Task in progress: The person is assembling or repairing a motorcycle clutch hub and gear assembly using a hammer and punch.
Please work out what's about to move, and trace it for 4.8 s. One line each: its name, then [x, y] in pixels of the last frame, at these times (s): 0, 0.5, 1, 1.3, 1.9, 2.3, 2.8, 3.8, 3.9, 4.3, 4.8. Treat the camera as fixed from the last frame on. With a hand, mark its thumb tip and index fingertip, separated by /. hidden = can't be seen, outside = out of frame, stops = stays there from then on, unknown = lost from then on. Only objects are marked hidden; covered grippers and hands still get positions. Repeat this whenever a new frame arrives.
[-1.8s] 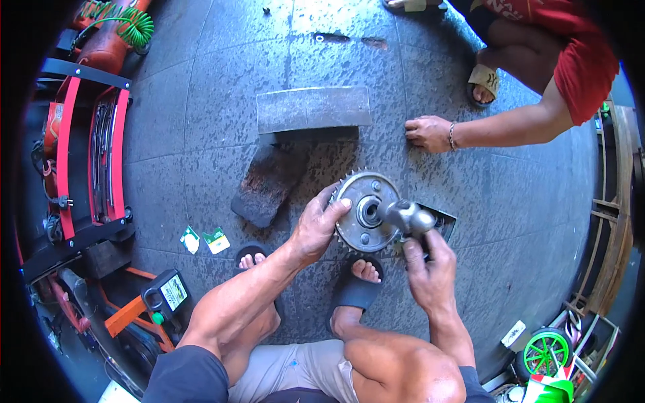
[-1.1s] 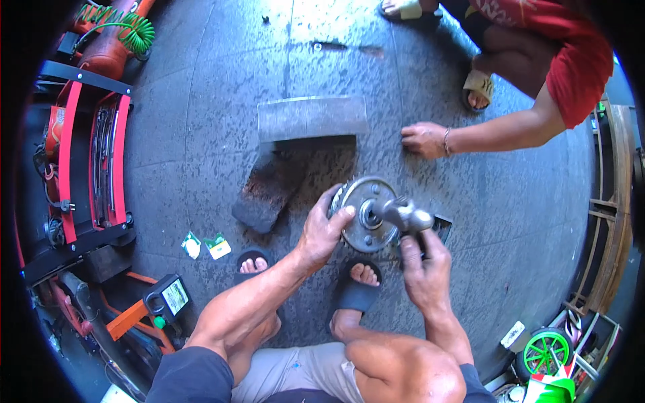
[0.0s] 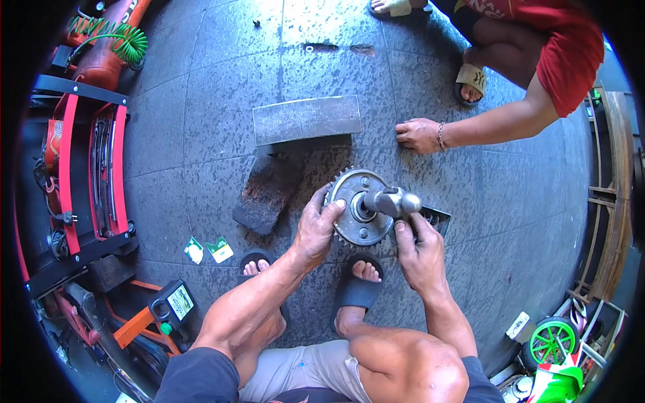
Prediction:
round metal clutch gear hub: [361, 208] [335, 203] [349, 211] [353, 214] [356, 214] [343, 205] [312, 191] [324, 188] stops
ball-peen hammer with black handle: [397, 208] [391, 250] hidden hidden hidden [376, 233] [379, 239] stops
grey steel channel block: [306, 121] [306, 121] [306, 121] [306, 121] [306, 121] [306, 121] [306, 121] [323, 121] [317, 107] [184, 133] [168, 224]
small green parts box: [435, 222] [435, 222] [435, 222] [435, 222] [435, 222] [435, 222] [435, 222] [429, 220] [429, 221] [425, 202] [431, 211]
left hand: [341, 203]/[339, 184] [304, 193]/[331, 184] [321, 213]/[334, 172] [326, 220]/[337, 173] [347, 219]/[337, 177] [323, 203]/[326, 190] [293, 181]/[293, 170] [322, 135]/[331, 94] [313, 119]/[315, 88] [195, 127]/[161, 120] [164, 213]/[153, 228]
right hand: [401, 227]/[404, 216] [386, 258]/[396, 241] [385, 236]/[387, 222] [369, 233]/[375, 217] [378, 227]/[384, 212] [377, 254]/[391, 231] [418, 219]/[435, 202] [455, 240]/[454, 237] [457, 239]/[456, 236] [454, 224]/[457, 223] [446, 222]/[451, 227]

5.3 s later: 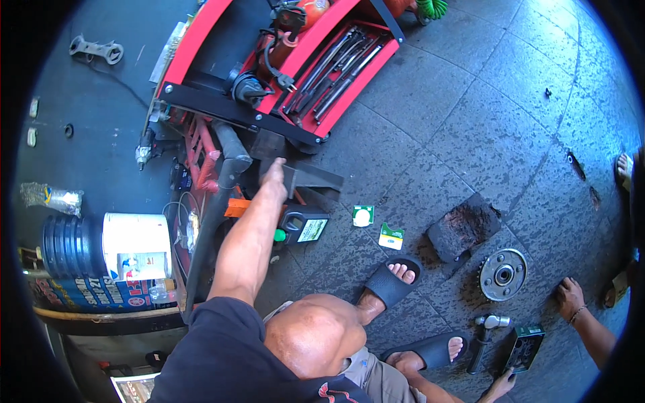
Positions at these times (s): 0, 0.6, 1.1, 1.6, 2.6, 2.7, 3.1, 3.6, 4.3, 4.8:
grey steel channel block: [302, 179] [257, 187] [233, 175] [264, 180] stops
left hand: [283, 156]/[286, 163] [240, 163]/[233, 178] [246, 166]/[238, 163] [280, 148]/[264, 149] [399, 260]/[398, 257] [403, 264]/[399, 261] [406, 266]/[399, 264] [408, 229]/[401, 228] [193, 2]/[193, 6] outside
right hand: [512, 366]/[512, 369] [503, 384]/[502, 384] [486, 394]/[487, 393] [487, 385]/[487, 381] [477, 339]/[479, 333] [463, 335]/[465, 330] [441, 335]/[441, 330] [444, 330]/[448, 320] [502, 289]/[499, 279] [507, 297]/[505, 288]

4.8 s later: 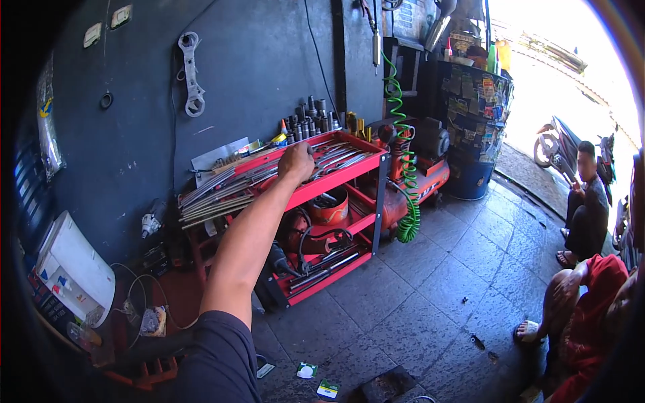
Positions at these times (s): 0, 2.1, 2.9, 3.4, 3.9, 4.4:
yellow-handled screwdriver: hidden [454, 362] outside outside outside hidden
left hand: [309, 155]/[310, 154] [431, 389]/[437, 386] outside/[425, 390] outside/[425, 390] [415, 401]/[416, 396] outside
right hand: outside [461, 397]/[438, 394] outside outside outside outside

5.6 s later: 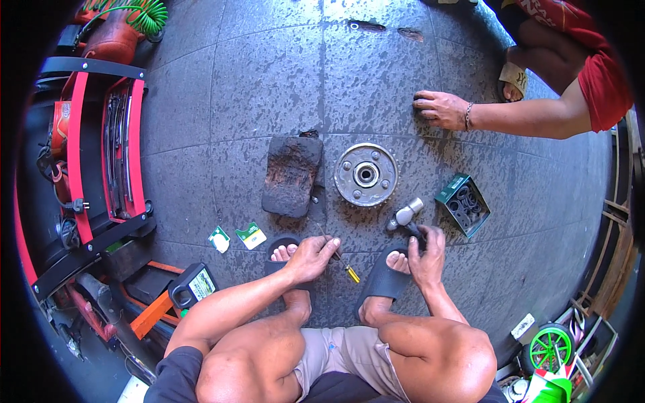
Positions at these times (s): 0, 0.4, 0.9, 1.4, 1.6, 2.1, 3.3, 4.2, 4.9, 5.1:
ball-peen hammer with black handle: [409, 223] [409, 223] [418, 234] [412, 226] hidden hidden hidden [73, 176] [119, 188] [119, 187]
yellow-handled screwdriver: [345, 265] [359, 265] [290, 233] [166, 188] [88, 155] hidden hidden hidden hidden hidden
left hand: [337, 239]/[335, 251] [349, 241]/[347, 251] [282, 196]/[292, 219] [158, 183]/[174, 193] unknown
right hand: [413, 240]/[420, 227] [381, 264]/[386, 253] [429, 250]/[446, 231] [405, 172]/[401, 199] [386, 151]/[360, 177] [463, 303]/[466, 299] outside outside outside outside

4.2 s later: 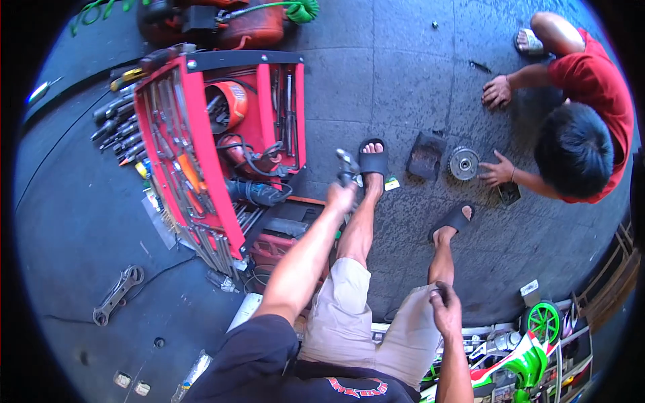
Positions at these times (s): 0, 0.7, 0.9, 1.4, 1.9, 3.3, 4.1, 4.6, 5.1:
ball-peen hammer with black handle: [347, 171] [289, 152] [284, 150] [279, 149] [277, 151] [271, 156] [274, 155] [285, 161] [290, 162]
left hand: [345, 182]/[343, 188] [298, 160]/[296, 168] [295, 159]/[291, 167] [289, 158]/[287, 165] [287, 157]/[286, 163] [277, 160]/[275, 169] [282, 167]/[269, 165] [287, 169]/[279, 169] [388, 226]/[380, 223]
right hand: [428, 292]/[431, 282] [430, 289]/[430, 282] [429, 288]/[429, 282] [429, 288]/[428, 283] [427, 288]/[425, 284] [433, 281]/[431, 277] [444, 248]/[444, 243] [421, 254]/[419, 250] [409, 266]/[407, 261]

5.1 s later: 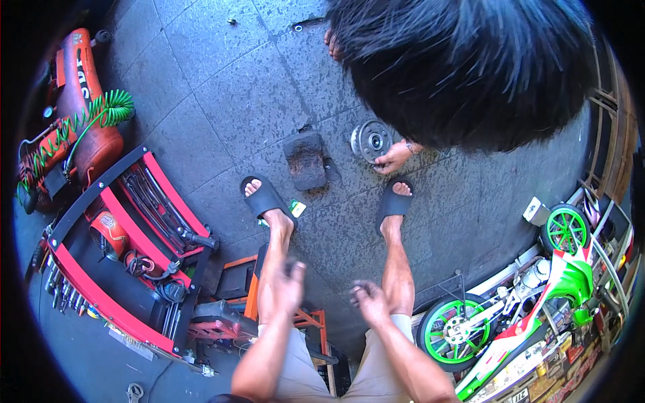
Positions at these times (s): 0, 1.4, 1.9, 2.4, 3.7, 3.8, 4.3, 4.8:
left hand: [298, 264]/[293, 262] [352, 294]/[356, 291] [351, 292]/[353, 288] [350, 254]/[338, 249] [100, 276]/[104, 278] [99, 283]/[102, 285] [96, 276]/[96, 280] [88, 276]/[85, 280]
right hand: [353, 289]/[350, 283] [343, 300]/[340, 303] [354, 294]/[349, 296] [365, 265]/[361, 265] [371, 266]/[376, 264] [360, 273]/[364, 271] [372, 274]/[374, 266] [374, 271]/[377, 262]

